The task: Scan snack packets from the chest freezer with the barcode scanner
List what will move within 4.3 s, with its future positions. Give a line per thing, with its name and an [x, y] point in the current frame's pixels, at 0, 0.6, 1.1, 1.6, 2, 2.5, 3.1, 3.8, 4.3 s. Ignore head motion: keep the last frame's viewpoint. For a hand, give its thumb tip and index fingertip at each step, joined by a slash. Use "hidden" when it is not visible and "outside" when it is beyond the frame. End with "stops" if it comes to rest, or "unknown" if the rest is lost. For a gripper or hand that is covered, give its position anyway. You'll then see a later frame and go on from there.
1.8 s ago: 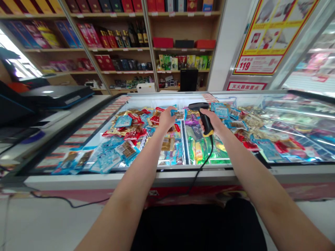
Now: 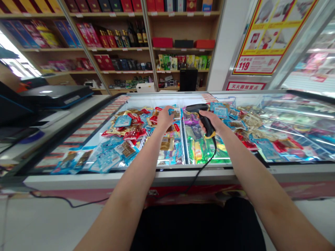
black and yellow barcode scanner: [203, 117] [222, 109] [227, 108] [223, 107] [217, 110] [214, 110] [205, 115] stops
blue snack packet with clear window: [174, 113] [170, 118] [167, 122] stops
gold snack packet: hidden [199, 110] [199, 110] [201, 113] [200, 120] [187, 118] [178, 114] stops
left hand: [171, 115]/[173, 109] [163, 112]/[162, 107] [192, 111]/[193, 112] [197, 116]/[195, 109] [197, 125]/[196, 117] [184, 120]/[183, 116] [174, 117]/[172, 112] stops
right hand: [198, 111]/[199, 118] [221, 100]/[218, 107] [229, 98]/[224, 106] [224, 99]/[220, 106] [215, 101]/[213, 108] [212, 101]/[209, 109] [202, 109]/[201, 115] [200, 111]/[200, 118] [200, 112]/[200, 119]

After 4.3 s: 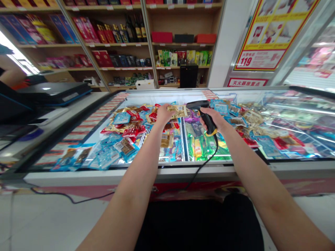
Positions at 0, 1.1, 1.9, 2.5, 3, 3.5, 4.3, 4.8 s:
black and yellow barcode scanner: [204, 114] [205, 113] [243, 102] [236, 103] [227, 106] [226, 107] [226, 105] [220, 110]
blue snack packet with clear window: [166, 119] [166, 119] [166, 119] [166, 119] [165, 119] [146, 131] [149, 130] [149, 130]
gold snack packet: [176, 111] [176, 124] [176, 124] [176, 124] [170, 126] [167, 139] [165, 132] [165, 132]
light blue snack packet: [221, 107] [221, 107] [225, 107] [222, 123] [206, 137] stops
light blue snack packet: [200, 106] [200, 106] [200, 106] [200, 106] [200, 106] [200, 106] [203, 109] [197, 117]
left hand: [174, 113]/[172, 108] [166, 110]/[166, 110] [219, 108]/[213, 100] [221, 130]/[219, 118] [192, 125]/[189, 118] [169, 120]/[168, 118] [208, 115]/[205, 110] [198, 121]/[192, 112]
right hand: [200, 109]/[200, 116] [201, 107]/[201, 114] [247, 91]/[238, 99] [239, 92]/[229, 100] [228, 95]/[221, 103] [225, 96]/[219, 104] [225, 93]/[219, 102] [216, 100]/[215, 107]

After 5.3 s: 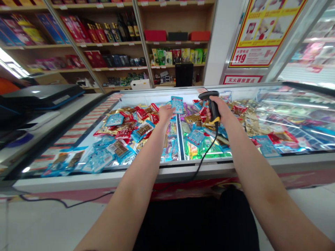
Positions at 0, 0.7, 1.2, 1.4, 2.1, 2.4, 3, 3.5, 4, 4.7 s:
black and yellow barcode scanner: [212, 104] [208, 107] [208, 107] [208, 107] [206, 109] [212, 106] [222, 103] [219, 103] [205, 107] [205, 107]
light blue snack packet: [177, 105] [179, 103] [179, 103] [179, 103] [179, 103] [167, 115] [157, 119] stops
gold snack packet: [193, 119] [193, 119] [193, 119] [193, 119] [193, 119] [193, 119] [193, 119] [193, 118] [184, 109] [178, 108]
left hand: [176, 109]/[174, 109] [179, 108]/[176, 108] [179, 108]/[175, 106] [179, 108]/[176, 106] [178, 108]/[176, 107] [165, 104]/[165, 103] [188, 113]/[185, 112] [193, 120]/[188, 115] [179, 112]/[177, 109] [173, 109]/[172, 106]
right hand: [208, 95]/[206, 102] [205, 98]/[205, 108] [206, 99]/[207, 109] [205, 99]/[207, 110] [203, 101]/[204, 110] [211, 96]/[207, 105] [222, 93]/[214, 100] [217, 93]/[211, 101] [203, 98]/[200, 106] [203, 98]/[200, 108]

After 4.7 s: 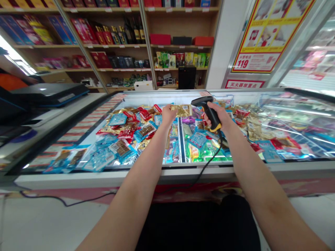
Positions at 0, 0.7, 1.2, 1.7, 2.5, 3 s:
black and yellow barcode scanner: [208, 110] [206, 111] [207, 111] [212, 110] [215, 108] [215, 108]
gold snack packet: [182, 110] [180, 110] [175, 109] [167, 120] stops
left hand: [176, 111]/[175, 108] [176, 111]/[175, 108] [173, 107]/[172, 107] [156, 105]/[152, 100] [198, 119]/[194, 120] [204, 127]/[194, 124]
right hand: [206, 101]/[203, 111] [205, 104]/[201, 112] [206, 102]/[202, 111] [211, 99]/[205, 108] [214, 98]/[207, 106] [214, 97]/[208, 106]

